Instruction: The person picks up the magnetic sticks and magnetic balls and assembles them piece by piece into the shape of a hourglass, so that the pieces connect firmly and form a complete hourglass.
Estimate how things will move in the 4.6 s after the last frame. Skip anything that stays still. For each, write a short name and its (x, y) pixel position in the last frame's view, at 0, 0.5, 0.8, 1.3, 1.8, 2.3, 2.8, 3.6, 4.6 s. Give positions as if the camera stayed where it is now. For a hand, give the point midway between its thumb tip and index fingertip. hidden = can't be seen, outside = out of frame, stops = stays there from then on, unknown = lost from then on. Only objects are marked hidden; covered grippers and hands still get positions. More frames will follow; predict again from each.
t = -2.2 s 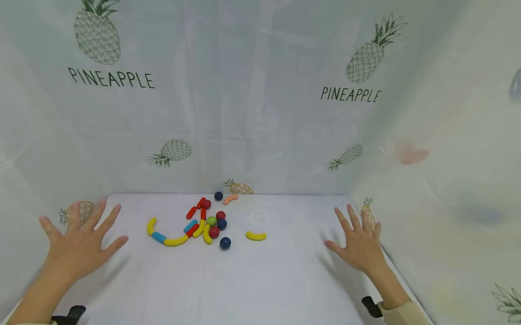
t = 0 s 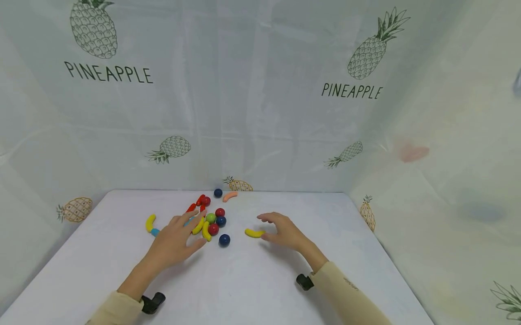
yellow curved magnetic stick: (254, 234) (254, 233) (254, 234) (254, 234) (254, 234) (255, 234) (258, 232) (267, 240) (265, 243)
left hand: (203, 229) (221, 235) (224, 237) (226, 245) stops
right hand: (261, 230) (254, 236) (253, 237) (253, 238) (253, 238) (255, 238) (260, 235) (266, 240) (263, 246)

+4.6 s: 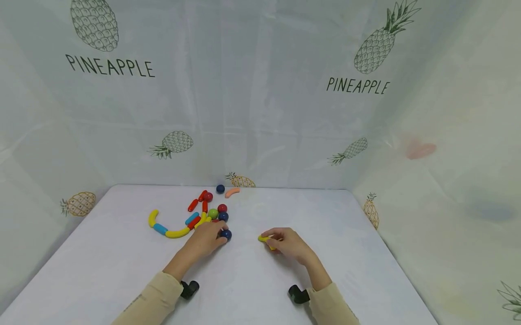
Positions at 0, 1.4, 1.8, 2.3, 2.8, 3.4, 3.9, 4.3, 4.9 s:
dark blue magnetic ball: (226, 235) (235, 235) (244, 236) (246, 237) (247, 237) (248, 237) (251, 238) stops
left hand: (227, 240) (237, 240) (245, 241) (247, 241) (248, 241) (250, 242) (251, 242) (246, 238) (217, 217)

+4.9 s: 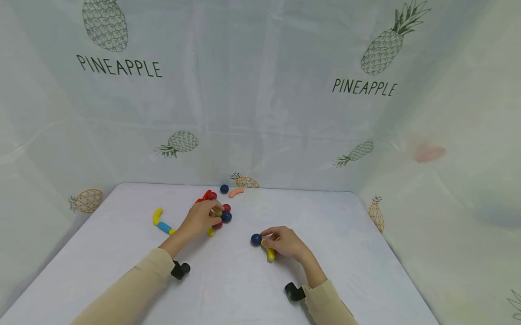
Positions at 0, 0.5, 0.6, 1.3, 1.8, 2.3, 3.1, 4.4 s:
yellow curved magnetic stick: (211, 231) (210, 228) (210, 227) (206, 230) (210, 231) (210, 231) (212, 233) (237, 250)
red magnetic ball: (217, 225) (217, 225) (217, 225) (214, 228) (224, 228) (240, 233) stops
green magnetic ball: (217, 213) (217, 213) (217, 213) (217, 217) (220, 218) (220, 218) (227, 198) (227, 198)
left hand: (221, 217) (211, 223) (211, 223) (209, 228) (214, 228) (214, 229) (217, 231) (245, 248)

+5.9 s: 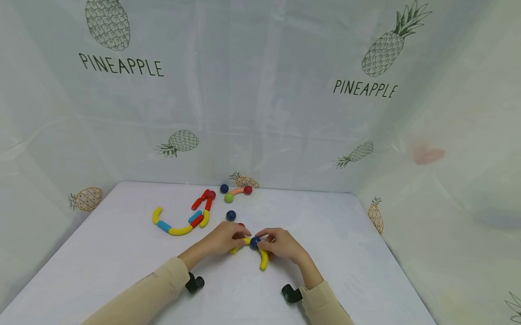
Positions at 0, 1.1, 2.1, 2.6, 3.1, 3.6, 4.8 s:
dark blue magnetic ball: (256, 243) (266, 249) stops
yellow curved magnetic stick: (241, 243) (254, 240) stops
red magnetic ball: (241, 226) hidden (239, 228) (236, 229) (235, 233) (238, 238) (241, 239)
left hand: (249, 245) (251, 244) (239, 229) (237, 231) (237, 236) (240, 242) (243, 242)

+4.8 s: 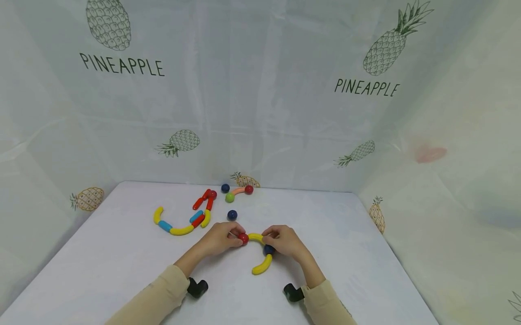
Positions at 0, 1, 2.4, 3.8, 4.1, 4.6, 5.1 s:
yellow curved magnetic stick: (263, 266) (260, 270) (258, 270) (258, 270) (258, 270) (258, 270) (250, 271)
dark blue magnetic ball: (269, 250) (270, 255) (269, 256) (269, 256) (269, 256) (269, 256) (266, 262)
yellow curved magnetic stick: (258, 237) (261, 241) (262, 242) (262, 242) (262, 241) (263, 241) (266, 247)
yellow curved magnetic stick: (208, 219) (208, 219) (207, 218) (219, 231) (231, 236) (235, 238) (239, 235)
left hand: (245, 242) (248, 240) (209, 221) (221, 231) (231, 237) (237, 240) (239, 237)

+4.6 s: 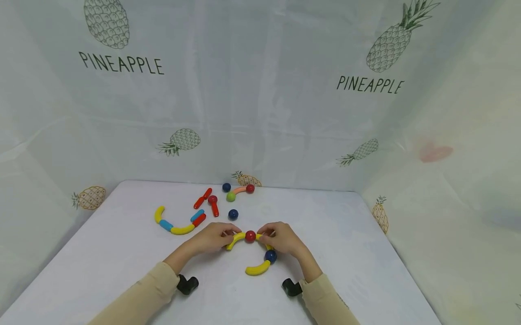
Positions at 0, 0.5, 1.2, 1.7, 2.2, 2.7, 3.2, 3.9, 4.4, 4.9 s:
yellow curved magnetic stick: (258, 269) (251, 271) (244, 270) (244, 273) (245, 276) (245, 272) stops
dark blue magnetic ball: (270, 256) (266, 262) (261, 268) (262, 275) stops
yellow curved magnetic stick: (264, 241) (266, 247) (269, 255) (272, 261) stops
red magnetic ball: (250, 237) (253, 237) (260, 239) (265, 246) stops
yellow curved magnetic stick: (235, 238) (240, 235) (247, 232) (252, 236) (252, 238) (255, 236) stops
dark blue magnetic ball: (233, 214) (233, 214) (233, 214) (233, 214) (233, 214) (233, 214) (232, 216) (236, 231) (238, 236) (243, 238)
left hand: (237, 240) (239, 236) (244, 236) (248, 239) (248, 240) (234, 217) (234, 219) (237, 233) (240, 240) (244, 242)

